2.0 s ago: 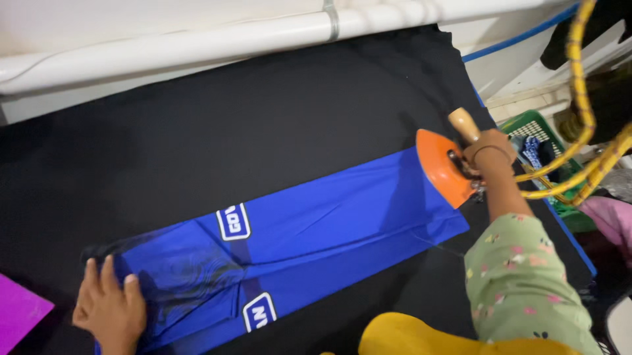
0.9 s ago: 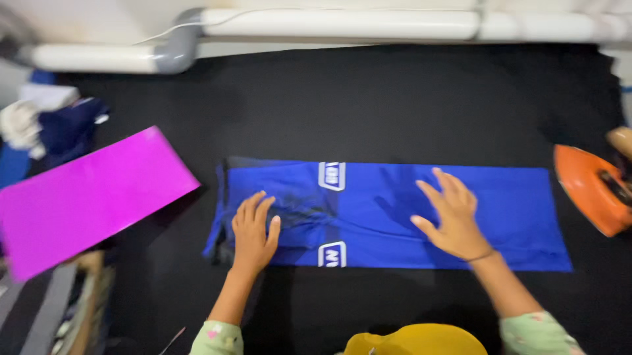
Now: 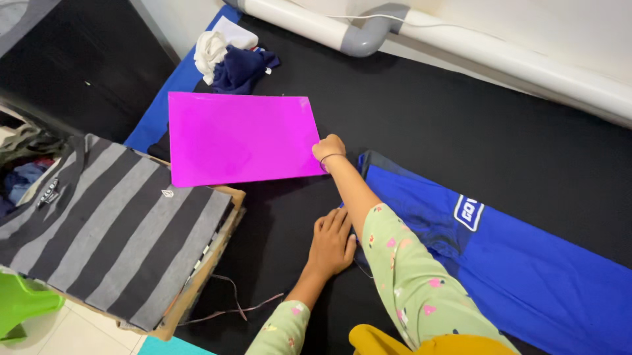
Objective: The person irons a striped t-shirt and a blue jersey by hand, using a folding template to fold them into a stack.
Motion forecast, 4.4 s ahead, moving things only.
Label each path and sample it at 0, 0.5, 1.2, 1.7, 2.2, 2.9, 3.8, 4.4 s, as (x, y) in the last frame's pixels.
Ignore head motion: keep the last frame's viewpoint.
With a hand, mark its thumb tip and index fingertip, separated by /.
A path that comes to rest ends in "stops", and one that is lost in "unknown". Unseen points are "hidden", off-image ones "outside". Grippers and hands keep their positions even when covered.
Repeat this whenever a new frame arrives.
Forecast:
blue jersey with white lettering: (513, 271) (513, 271) (513, 271) (513, 271) (513, 271) (513, 271) (513, 271) (536, 282)
magenta folding template: (244, 139) (273, 137) (419, 236) (429, 239) (421, 233) (416, 232) (579, 308) (558, 300)
left hand: (355, 238)/(353, 218) (339, 226)/(339, 207) (338, 220)/(337, 213) (345, 222)/(347, 216) (334, 223)/(337, 215) (335, 223)/(338, 213) (519, 285)/(524, 257) (516, 285)/(518, 257)
right hand: (312, 146)/(320, 148) (348, 145)/(348, 145) (469, 284)/(466, 285) (470, 298)/(473, 303) (468, 292)/(474, 298) (465, 238)/(479, 225) outside outside

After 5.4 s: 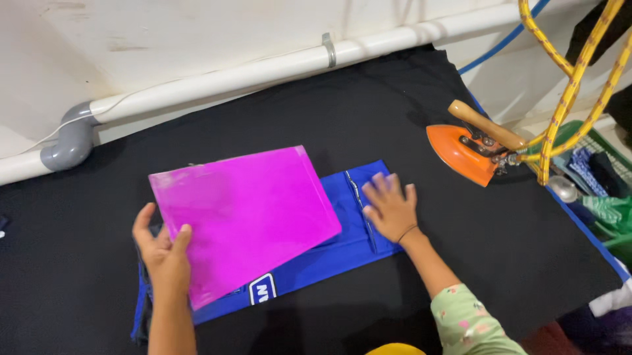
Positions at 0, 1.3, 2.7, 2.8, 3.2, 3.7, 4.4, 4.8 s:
blue jersey with white lettering: (291, 271) (232, 255) (191, 257) (187, 229) (230, 212) (273, 228) stops
magenta folding template: (242, 219) (345, 210) hidden hidden (181, 237) (220, 209) (175, 222) (106, 237)
left hand: (191, 228)/(157, 208) (283, 247)/(282, 233) (143, 286)/(138, 265) (152, 267)/(140, 251) (145, 212)/(171, 203) (204, 223)/(208, 221) (91, 245)/(94, 246) (242, 235)/(244, 215)
right hand: (367, 209)/(368, 187) (378, 185)/(381, 177) (218, 231)/(223, 226) (190, 213)/(197, 204) (270, 238)/(216, 235) (324, 245)/(310, 224) (314, 241)/(335, 216) (323, 218)/(334, 195)

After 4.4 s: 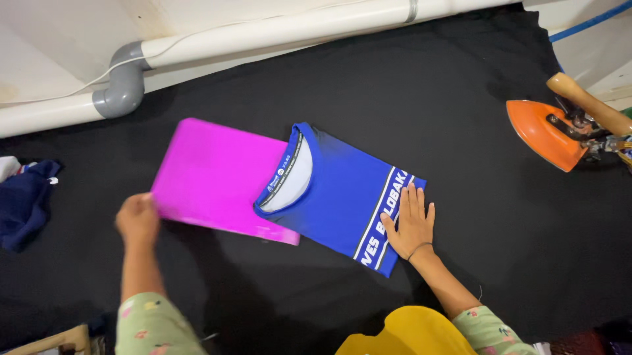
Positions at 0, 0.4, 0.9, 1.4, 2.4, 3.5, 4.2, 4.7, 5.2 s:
orange iron with wooden handle: (553, 130) (553, 130) (553, 130) (553, 130) (353, 165) (481, 206) (512, 176) stops
blue jersey with white lettering: (341, 197) (341, 197) (356, 199) (383, 210) (383, 210) (383, 210) (383, 210) (383, 210) (384, 205)
magenta folding template: (227, 180) (166, 191) stops
left hand: (148, 198)/(150, 199) (312, 201)/(313, 180) (301, 193)/(283, 193) (321, 216)/(317, 198) (314, 244)/(309, 248) (312, 247)/(308, 247) (316, 241)/(308, 236) (313, 244)/(308, 241) (327, 211)/(312, 209)
right hand: (384, 213)/(406, 188) (393, 190)/(405, 166) (404, 215)/(420, 197) (514, 127)/(522, 109) (349, 144)/(355, 129) (481, 184)/(499, 174) (437, 217)/(442, 193) (440, 223)/(444, 200) (438, 208)/(441, 209)

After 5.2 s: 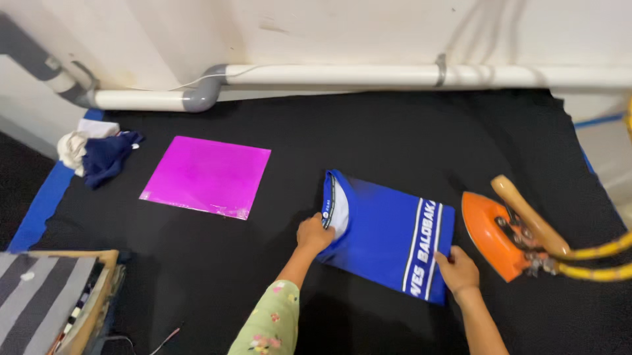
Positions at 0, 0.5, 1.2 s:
blue jersey with white lettering: (385, 237) (262, 286) outside
left hand: (333, 228)/(321, 224) (190, 266)/(201, 246) outside
right hand: (437, 254)/(442, 257) (326, 287)/(321, 260) (46, 352)/(84, 302)

